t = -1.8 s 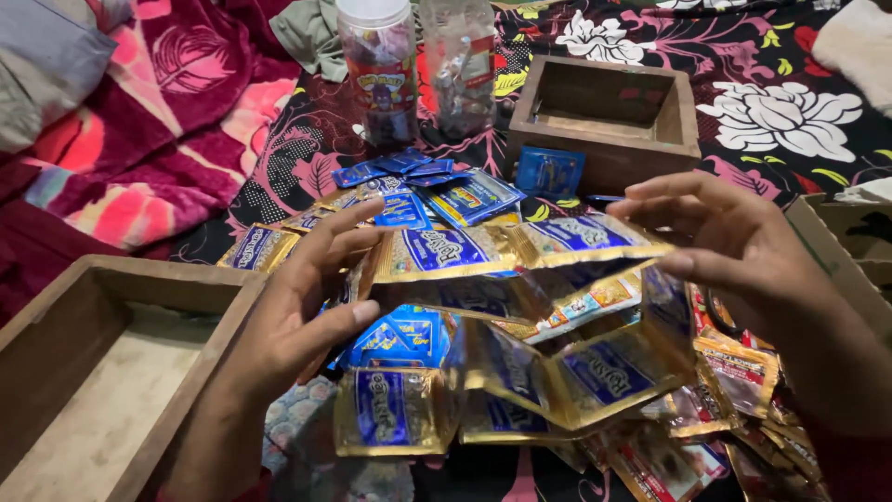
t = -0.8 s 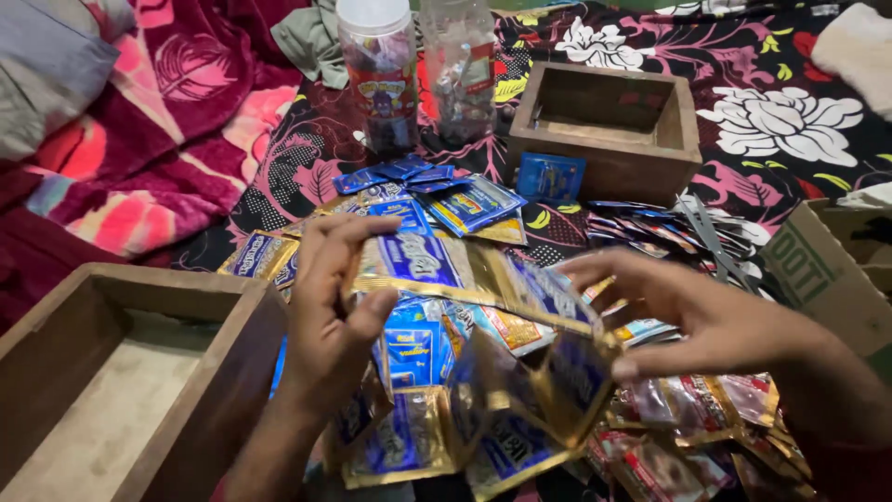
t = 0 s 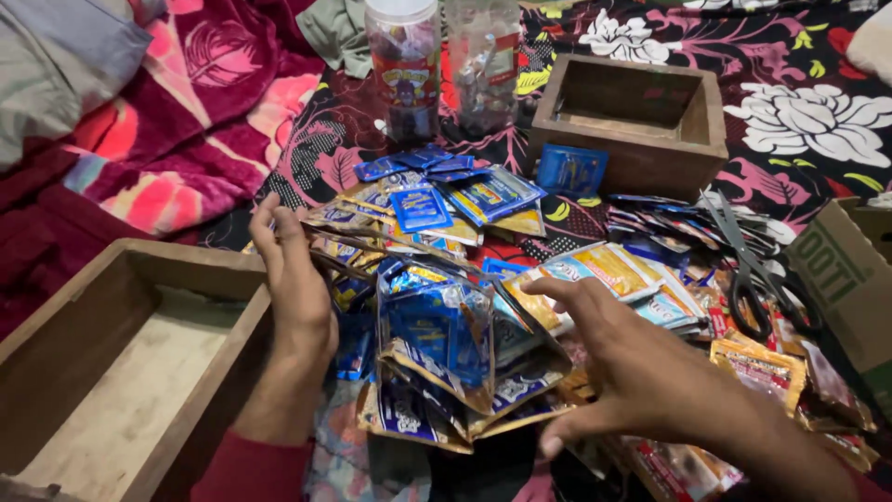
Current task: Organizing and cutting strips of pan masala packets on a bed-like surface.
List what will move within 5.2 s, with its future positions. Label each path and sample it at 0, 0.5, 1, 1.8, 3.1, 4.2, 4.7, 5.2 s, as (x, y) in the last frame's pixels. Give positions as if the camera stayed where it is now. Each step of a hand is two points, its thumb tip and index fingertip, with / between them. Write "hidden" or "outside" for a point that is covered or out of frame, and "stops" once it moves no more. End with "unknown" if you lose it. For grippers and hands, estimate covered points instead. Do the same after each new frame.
long strip of gold and blue pan masala packets: (432, 342) (460, 342) (494, 279) (546, 283) (501, 253) (479, 250) (507, 273) (507, 278)
black-handled scissors: (753, 272) (753, 272) (753, 272) hidden (760, 224) (651, 361) (616, 346) (612, 341)
left hand: (274, 216)/(281, 195) (432, 272)/(399, 214) (477, 418)/(501, 289) (561, 341)/(622, 255) (521, 238)/(542, 216) (503, 235)/(524, 191) (530, 282)/(555, 221) (539, 290)/(564, 227)
right hand: (540, 449)/(525, 279) (569, 389)/(555, 339) (574, 339)/(586, 325) (654, 314)/(655, 244) (784, 252)/(781, 227) (705, 408)/(616, 374) (670, 394)/(604, 368) (661, 391)/(591, 354)

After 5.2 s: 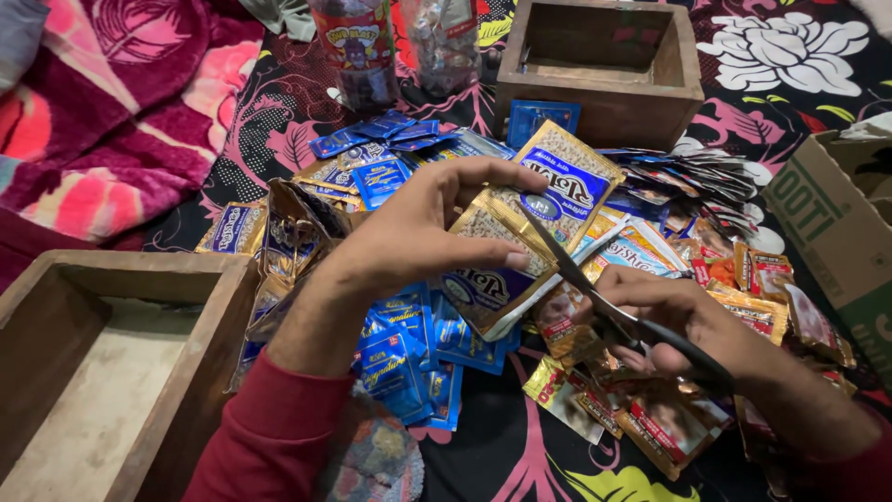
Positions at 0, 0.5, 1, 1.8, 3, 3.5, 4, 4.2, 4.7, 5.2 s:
long strip of gold and blue pan masala packets: (488, 254) (499, 264) (508, 278) (522, 296) (441, 229) (438, 228) (436, 234) (428, 228) (471, 224) (553, 232)
black-handled scissors: (610, 312) (610, 317) (608, 315) (605, 318) (732, 217) (734, 216) (732, 219) (753, 208) (833, 200) (779, 198)
left hand: (525, 265)/(547, 189) (532, 282)/(558, 203) (546, 294)/(571, 215) (559, 313)/(591, 225) (724, 425)/(695, 324) unknown
right hand: (666, 361)/(586, 323) (663, 360)/(591, 318) (647, 367)/(593, 326) (655, 374)/(631, 371) (667, 240)/(689, 220) (677, 233)/(696, 215) (679, 237)/(698, 219) (689, 232)/(707, 212) (762, 206)/(781, 190) (716, 215)/(732, 199)

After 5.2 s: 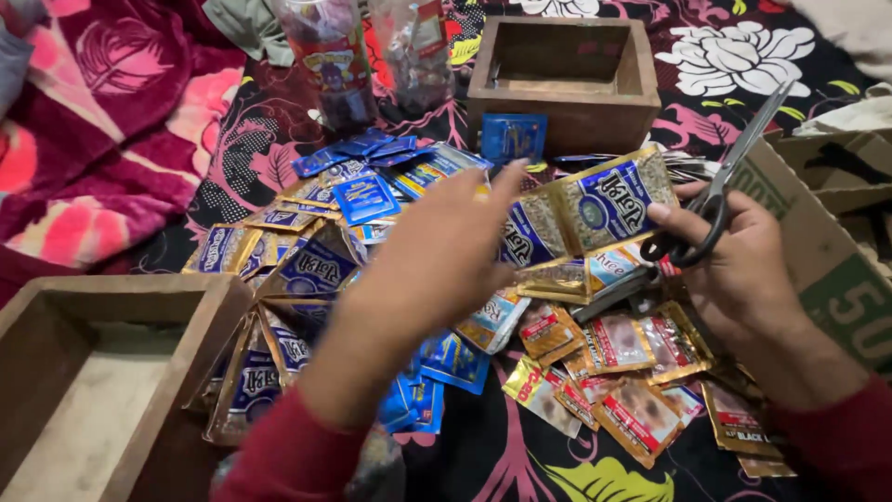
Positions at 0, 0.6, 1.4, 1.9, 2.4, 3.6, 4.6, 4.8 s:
long strip of gold and blue pan masala packets: (523, 234) (416, 249) (437, 271) (432, 275) (450, 290) (464, 310) (437, 247) (408, 222)
black-handled scissors: (718, 192) (644, 214) (583, 281) (580, 284) (579, 283) (584, 290) (626, 224) (589, 269)
left hand: (508, 272)/(519, 171) (484, 182)/(496, 167) (510, 233)/(520, 180) (510, 232)/(519, 176) (526, 251)/(537, 191) (545, 293)/(573, 225) (475, 211)/(500, 185) (445, 171)/(455, 149)
right hand: (666, 211)/(679, 195) (674, 239)/(629, 238) (624, 318)/(572, 307) (606, 316)/(571, 312) (601, 320)/(557, 311) (602, 322)/(571, 281) (634, 225)/(601, 220) (628, 284)/(563, 272)

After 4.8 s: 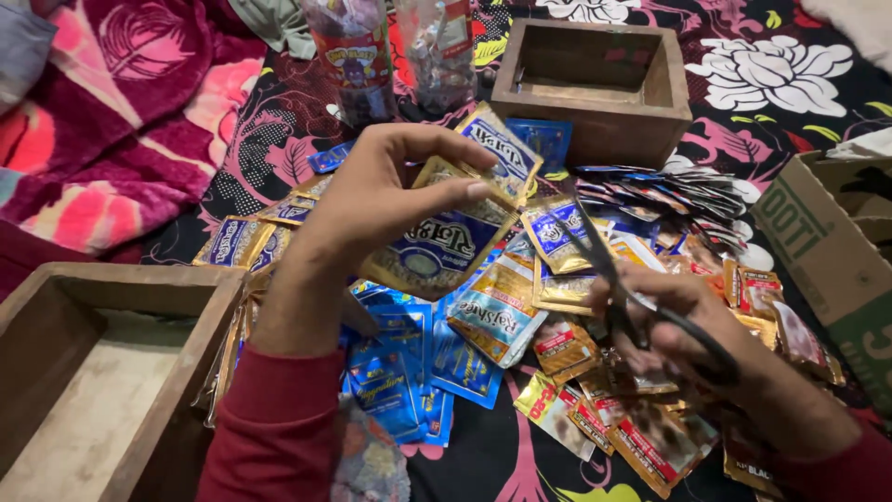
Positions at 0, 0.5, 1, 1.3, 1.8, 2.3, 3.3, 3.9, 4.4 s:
long strip of gold and blue pan masala packets: (439, 240) (466, 262) (474, 271) (482, 279) (491, 291) (509, 310) (528, 326) (557, 262) (440, 215)
black-handled scissors: (623, 296) (604, 306) (601, 312) (598, 313) (606, 310) (613, 316) (615, 302) (682, 249) (616, 287)
left hand: (482, 190)/(492, 166) (516, 231)/(532, 197) (527, 243)/(549, 181) (533, 250)/(555, 182) (552, 269)/(575, 196) (571, 287)/(592, 211) (592, 307)/(608, 224) (543, 297)/(565, 188) (472, 150)/(490, 130)
right hand: (669, 318)/(593, 295) (646, 353)/(578, 331) (625, 365)/(579, 331) (633, 359)/(579, 334) (627, 356)/(583, 333) (638, 357)/(589, 338) (619, 346)/(592, 316) (651, 256)/(654, 251) (671, 305)/(600, 308)

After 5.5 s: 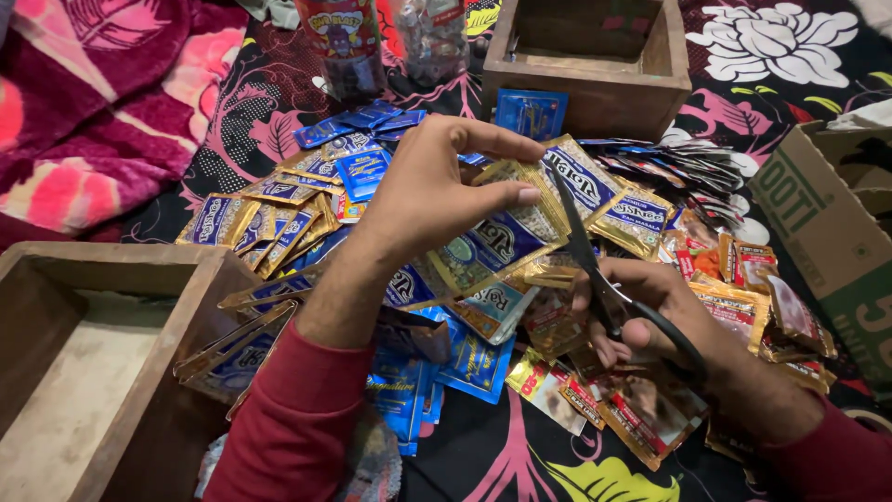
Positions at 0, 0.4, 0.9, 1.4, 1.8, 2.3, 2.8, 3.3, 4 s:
long strip of gold and blue pan masala packets: (481, 248) (478, 241) (494, 273) (501, 282) (505, 287) (517, 288) (486, 242) (453, 230) (467, 274)
black-handled scissors: (604, 286) (599, 283) (602, 293) (604, 289) (606, 285) (627, 252) (693, 211) (606, 270) (610, 282)
left hand: (532, 192)/(539, 152) (530, 195)/(536, 149) (550, 234)/(562, 176) (561, 247)/(576, 182) (565, 255)/(589, 186) (586, 265)/(576, 104) (527, 223)/(540, 123) (499, 160)/(490, 131) (530, 246)/(546, 183)
right hand: (635, 338)/(584, 313) (614, 333)/(585, 313) (613, 330)/(581, 310) (619, 336)/(580, 305) (635, 335)/(586, 314) (613, 300)/(593, 265) (698, 221)/(660, 221) (654, 321)/(569, 281) (664, 329)/(583, 305)

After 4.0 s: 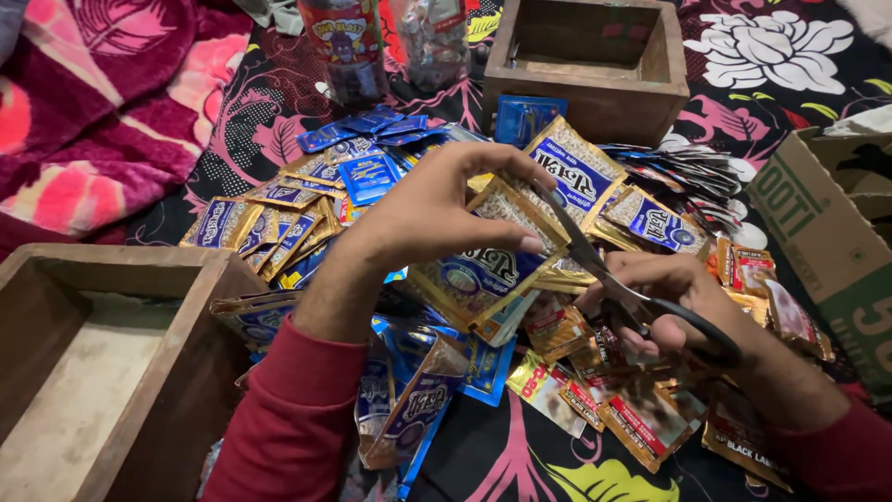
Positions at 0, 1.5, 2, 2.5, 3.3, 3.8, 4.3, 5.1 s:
long strip of gold and blue pan masala packets: (474, 276) (482, 284) (496, 290) (517, 296) (534, 295) (491, 249) (473, 267) (482, 277)
black-handled scissors: (613, 286) (614, 296) (616, 298) (623, 304) (636, 254) (677, 218) (623, 276) (622, 282)
left hand: (536, 250)/(552, 189) (543, 260)/(557, 195) (556, 280)/(579, 196) (570, 294)/(598, 181) (589, 265)/(570, 131) (527, 176)/(548, 143) (520, 173)/(530, 150) (536, 218)/(547, 178)
right hand: (666, 332)/(585, 309) (643, 334)/(593, 316) (632, 345)/(594, 308) (648, 355)/(610, 320) (599, 297)/(586, 251) (694, 226)/(651, 220) (665, 322)/(591, 290) (664, 328)/(596, 295)

